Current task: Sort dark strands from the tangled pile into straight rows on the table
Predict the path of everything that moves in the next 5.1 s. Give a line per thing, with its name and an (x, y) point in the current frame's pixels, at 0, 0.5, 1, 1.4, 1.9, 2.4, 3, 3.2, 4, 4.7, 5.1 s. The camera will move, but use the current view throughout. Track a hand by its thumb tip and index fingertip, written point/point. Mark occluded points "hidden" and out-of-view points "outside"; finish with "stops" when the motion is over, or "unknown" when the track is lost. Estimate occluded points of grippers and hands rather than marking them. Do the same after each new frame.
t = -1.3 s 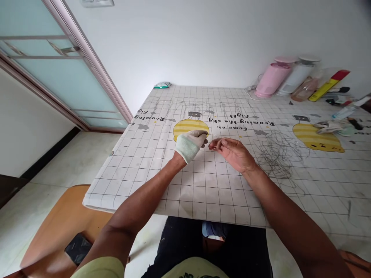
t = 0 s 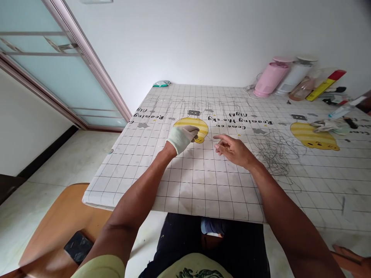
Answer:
thin dark wire strand: (208, 139) (206, 142) (204, 141) (204, 141) (203, 144) (206, 145) (200, 134) (206, 134) (209, 143) (208, 147) (205, 150)
left hand: (197, 131)/(201, 134) (197, 136)/(202, 138) (198, 137)/(202, 139) (198, 137)/(202, 139) (195, 133)/(199, 135) (198, 135)/(201, 137) (176, 112)/(182, 118) (188, 120)/(191, 124) (199, 141)/(201, 143) (197, 144)/(199, 143) (193, 142)/(197, 141)
right hand: (215, 147)/(212, 140) (216, 152)/(208, 142) (211, 157)/(203, 140) (210, 158)/(204, 140) (215, 160)/(208, 156) (212, 155)/(213, 157) (218, 147)/(221, 152) (221, 143)/(225, 149) (218, 146)/(212, 147) (221, 156)/(212, 152) (217, 159)/(212, 160)

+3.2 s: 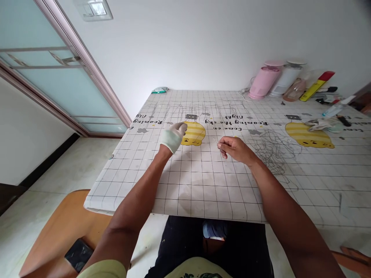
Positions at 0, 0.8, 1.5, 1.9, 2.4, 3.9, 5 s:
thin dark wire strand: (203, 137) (206, 146) (205, 149) (202, 152) (207, 144) (226, 111) hidden
left hand: (185, 124)/(188, 127) (196, 143)/(198, 145) (194, 147)/(196, 145) (190, 145)/(194, 144) (190, 147)/(194, 146) (203, 140)/(205, 142) (200, 139)/(203, 141)
right hand: (217, 145)/(221, 150) (213, 148)/(208, 149) (217, 157)/(209, 154) (214, 160)/(210, 162) (221, 144)/(219, 148) (221, 110)/(226, 109) (287, 129)/(290, 133)

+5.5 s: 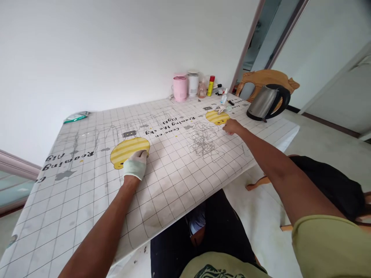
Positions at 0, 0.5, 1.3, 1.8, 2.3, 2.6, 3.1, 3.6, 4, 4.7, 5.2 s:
thin dark wire strand: hidden (220, 130) (172, 137) (159, 145) (155, 151) (154, 156) (161, 154) (158, 152) (160, 156) (158, 154) (159, 152)
left hand: (145, 152)/(148, 154) (146, 152)/(149, 154) (154, 150)/(160, 150) (147, 150)/(152, 151) (147, 150)/(152, 152) (149, 150)/(153, 154) (158, 153)/(162, 156) (153, 154)/(156, 153) (157, 159)/(160, 161) (156, 157)/(157, 150) (153, 159)/(158, 151)

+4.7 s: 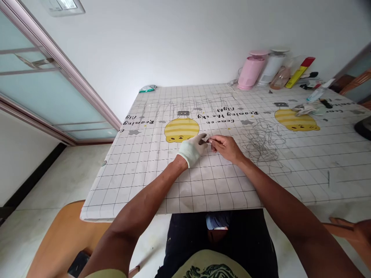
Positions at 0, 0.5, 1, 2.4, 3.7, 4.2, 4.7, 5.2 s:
thin dark wire strand: (207, 141) (208, 139) (208, 141) (208, 138) (205, 146) (203, 139) (203, 143) (196, 134)
left hand: (204, 143)/(206, 136) (200, 144)/(206, 138) (199, 147)/(205, 141) (204, 141)/(206, 137) (199, 138)/(203, 139) (194, 134)/(197, 137) (193, 135)/(195, 140) (173, 120)/(180, 124)
right hand: (209, 140)/(209, 146) (210, 141)/(211, 146) (211, 144)/(211, 149) (213, 138)/(211, 143) (208, 151)/(209, 157) (211, 143)/(210, 146) unknown

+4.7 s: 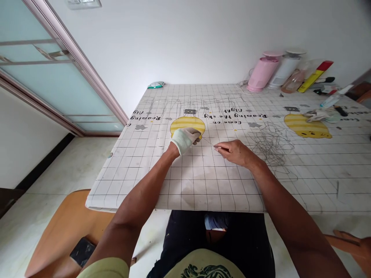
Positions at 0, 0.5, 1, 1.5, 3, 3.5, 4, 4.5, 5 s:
thin dark wire strand: (208, 142) (202, 133) (237, 131) (248, 112) (229, 112) (227, 111) (226, 110) (241, 111) hidden
left hand: (199, 134)/(200, 139) (180, 118)/(186, 122) (197, 134)/(201, 138) (201, 140)/(206, 140) (205, 135)/(208, 143) stops

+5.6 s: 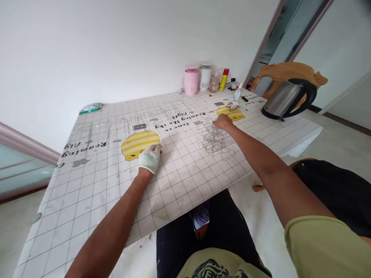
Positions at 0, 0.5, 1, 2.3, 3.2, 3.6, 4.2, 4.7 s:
thin dark wire strand: (213, 126) (218, 123) (210, 117) (163, 144) (161, 144) (161, 147) (162, 151) (161, 150)
right hand: (213, 124)/(218, 123) (217, 120)/(219, 122) (208, 114)/(214, 119) (169, 138)/(169, 144) (173, 144)/(167, 143) (170, 146)/(167, 147) (165, 153)/(170, 156) (164, 151)/(176, 155)

